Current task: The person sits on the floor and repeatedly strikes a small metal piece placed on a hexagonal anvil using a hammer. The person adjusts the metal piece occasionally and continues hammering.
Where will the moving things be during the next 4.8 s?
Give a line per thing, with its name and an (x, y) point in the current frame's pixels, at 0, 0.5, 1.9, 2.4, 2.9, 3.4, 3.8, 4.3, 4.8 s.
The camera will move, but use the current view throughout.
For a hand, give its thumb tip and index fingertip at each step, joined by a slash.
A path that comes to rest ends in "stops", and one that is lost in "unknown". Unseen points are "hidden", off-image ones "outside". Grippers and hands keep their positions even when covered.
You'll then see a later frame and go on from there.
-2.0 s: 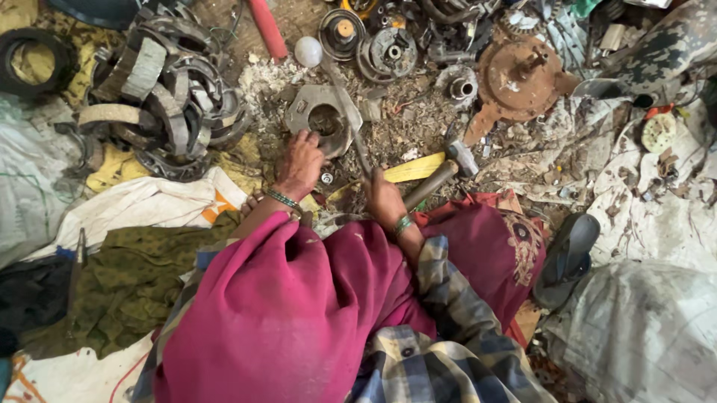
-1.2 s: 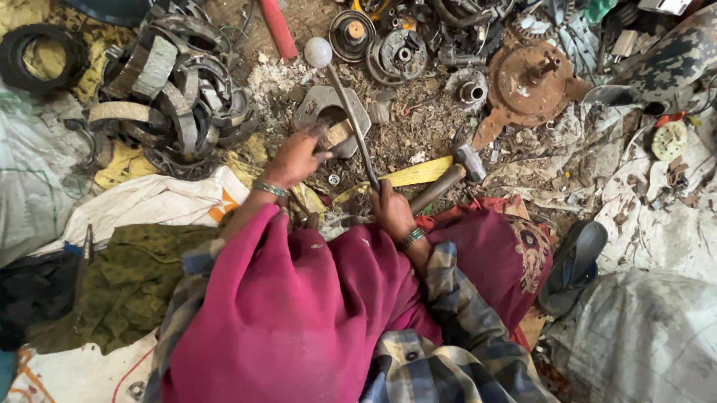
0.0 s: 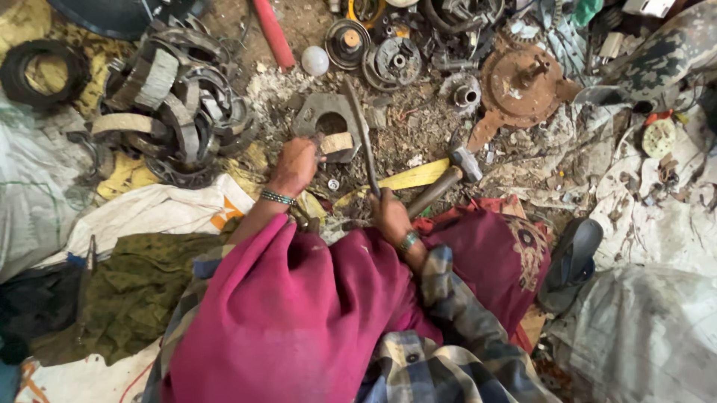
bent metal bar with dark handle: (363, 132) (367, 131) (383, 113) (381, 111) (378, 112) (370, 111) (360, 119) (362, 131) (369, 134)
curved brake shoe with tan lining: (334, 142) (333, 139) (336, 146) (340, 145) (343, 145) (351, 142) (344, 138) (340, 135) (338, 132)
left hand: (314, 149)/(314, 148) (318, 150)/(317, 142) (327, 158)/(326, 153) (325, 155)/(326, 152) (335, 158)/(334, 142) (338, 147)/(340, 137) (343, 155)/(340, 126) (333, 148)/(335, 131) (327, 138)/(325, 134)
right hand: (367, 191)/(378, 186) (369, 195)/(380, 189) (377, 182)/(389, 177) (375, 186)/(385, 177) (372, 183)/(384, 180) stops

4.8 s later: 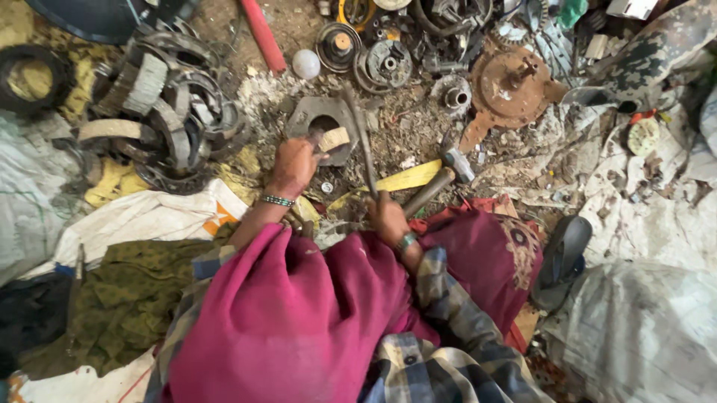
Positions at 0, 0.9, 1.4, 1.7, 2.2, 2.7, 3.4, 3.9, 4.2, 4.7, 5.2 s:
bent metal bar with dark handle: (363, 140) (401, 91) (428, 101) (388, 81) (391, 81) (370, 102) (386, 150) stops
curved brake shoe with tan lining: (332, 139) (326, 101) (324, 98) (322, 97) (321, 99) (312, 104) (162, 87) (124, 88) stops
left hand: (321, 146)/(319, 141) (320, 117)/(313, 104) (320, 115)/(310, 103) (317, 115)/(308, 103) (315, 115)/(307, 100) (305, 118)/(298, 107) (171, 92)/(161, 78) (159, 113)/(133, 62) (259, 201)/(252, 186) outside/(225, 1) outside
right hand: (367, 196)/(378, 191) (373, 173)/(383, 172) (375, 165)/(384, 163) (374, 169)/(382, 167) (371, 169)/(380, 165) (370, 176)/(381, 176) (394, 166)/(399, 163) (443, 122)/(441, 120) (417, 131)/(419, 126) (409, 128)/(410, 123) (407, 125)/(406, 119)

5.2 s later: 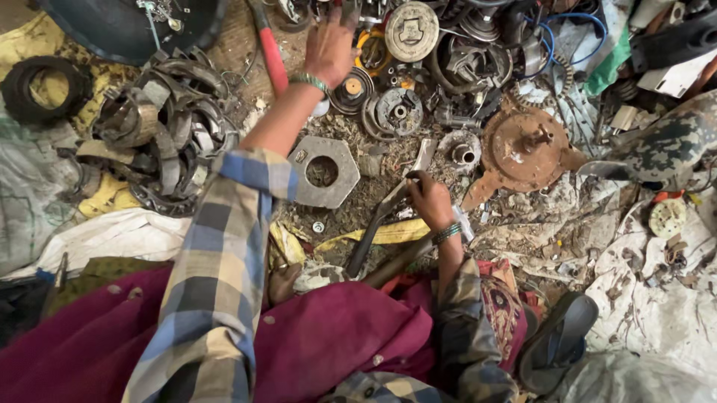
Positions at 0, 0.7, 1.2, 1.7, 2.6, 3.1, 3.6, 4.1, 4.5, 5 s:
sledgehammer with wooden handle: (423, 245) (423, 245) (423, 245) (442, 242) (437, 239) (443, 231) (430, 216) (340, 193) (384, 185) (382, 188)
dark metal ring part: (373, 124) (373, 119) (357, 154) (339, 168) (333, 166) (327, 172) (318, 175) (316, 174) (320, 171) (321, 169)
left hand: (359, 55)/(354, 13) (371, 107)/(362, 88) (364, 151)/(355, 143) (337, 165)/(320, 159) (340, 171)/(328, 170) (343, 187)/(333, 167) stops
right hand: (409, 181)/(409, 175) (402, 176)/(403, 171) (407, 191)/(406, 187) (442, 212)/(446, 214) (428, 218)/(437, 221) (452, 200)/(446, 208) (429, 209)/(427, 208) (354, 199)/(369, 179) (389, 191)/(417, 179) (388, 194)/(410, 180)

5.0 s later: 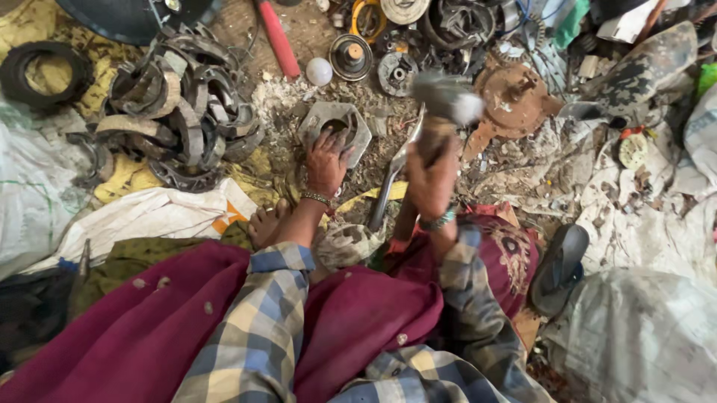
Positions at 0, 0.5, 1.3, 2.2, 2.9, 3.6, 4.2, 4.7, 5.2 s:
sledgehammer with wooden handle: (439, 123) (397, 131) (444, 120) (379, 149) (394, 146) (431, 133) (396, 148) (407, 145) (409, 141)
dark metal ring part: (339, 130) (342, 128) (341, 131) (339, 135) (339, 129) (343, 127) (346, 121) (352, 120) (344, 121)
left hand: (352, 150)/(346, 133) (354, 150)/(350, 129) (354, 152)/(346, 134) (352, 155)/(346, 132) (348, 151)/(346, 127) (356, 150)/(347, 126) (351, 149)/(349, 125) (364, 146)/(357, 119) (349, 151)/(347, 142)
right hand: (413, 149)/(433, 133) (383, 155)/(402, 137) (420, 153)/(441, 138) (383, 168)/(396, 151) (382, 167)/(397, 153) (409, 163)/(431, 147) (392, 172)/(404, 168) (398, 165)/(415, 161) (392, 159)/(408, 152)

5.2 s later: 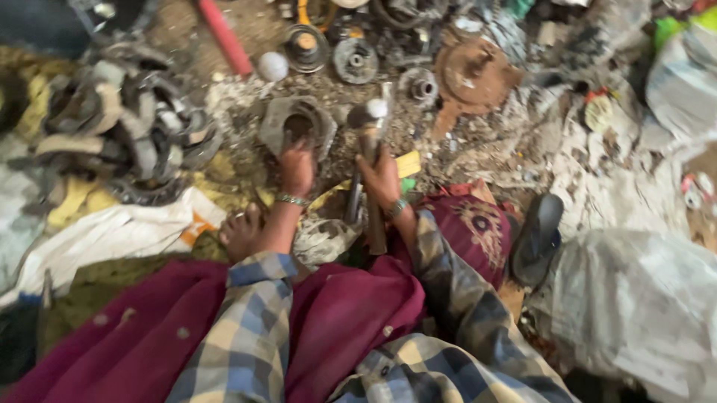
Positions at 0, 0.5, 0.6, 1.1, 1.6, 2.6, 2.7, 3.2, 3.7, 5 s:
sledgehammer with wooden handle: (369, 134) (357, 147) (366, 137) (359, 145) (353, 146) (375, 136) (342, 148) (358, 142) (385, 139) (413, 149)
left hand: (312, 151)/(310, 142) (310, 151)/(312, 147) (313, 154)/(314, 143) (307, 151)/(309, 141) (307, 153)/(308, 158) (312, 152)/(315, 156) (309, 149)/(312, 153) (315, 149)/(317, 153) (315, 152)/(318, 151) (309, 116)/(303, 120)
right hand: (355, 155)/(371, 145) (347, 161)/(365, 145) (359, 160)/(377, 141) (349, 161)/(364, 146) (345, 163)/(362, 145) (354, 160)/(370, 146) (342, 169)/(356, 154) (347, 159)/(367, 140) (359, 159)/(369, 148) (403, 146)/(400, 151)

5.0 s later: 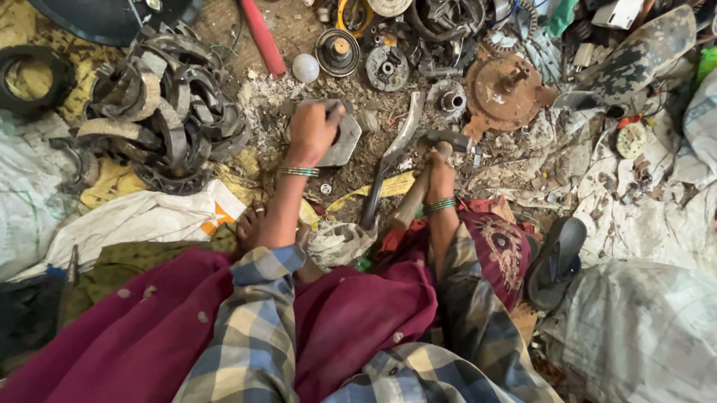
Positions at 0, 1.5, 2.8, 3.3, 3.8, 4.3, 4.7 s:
sledgehammer with wooden handle: (440, 154) (415, 129) (443, 124) (419, 126) (392, 140) (376, 138) (438, 123)
dark metal ring part: (327, 111) (329, 124) (334, 127) (331, 122) stops
left hand: (343, 111)/(336, 114) (336, 142)/(337, 144) (342, 152)/(336, 147) (344, 145)/(340, 144) (343, 143)/(340, 142) (336, 140)/(335, 143) (348, 147)/(343, 143)
right hand: (431, 151)/(427, 155) (395, 155)/(418, 134) (407, 147)/(429, 135) (396, 157)/(422, 138) (381, 165)/(403, 146) (372, 159)/(388, 143) (403, 145)/(425, 133)

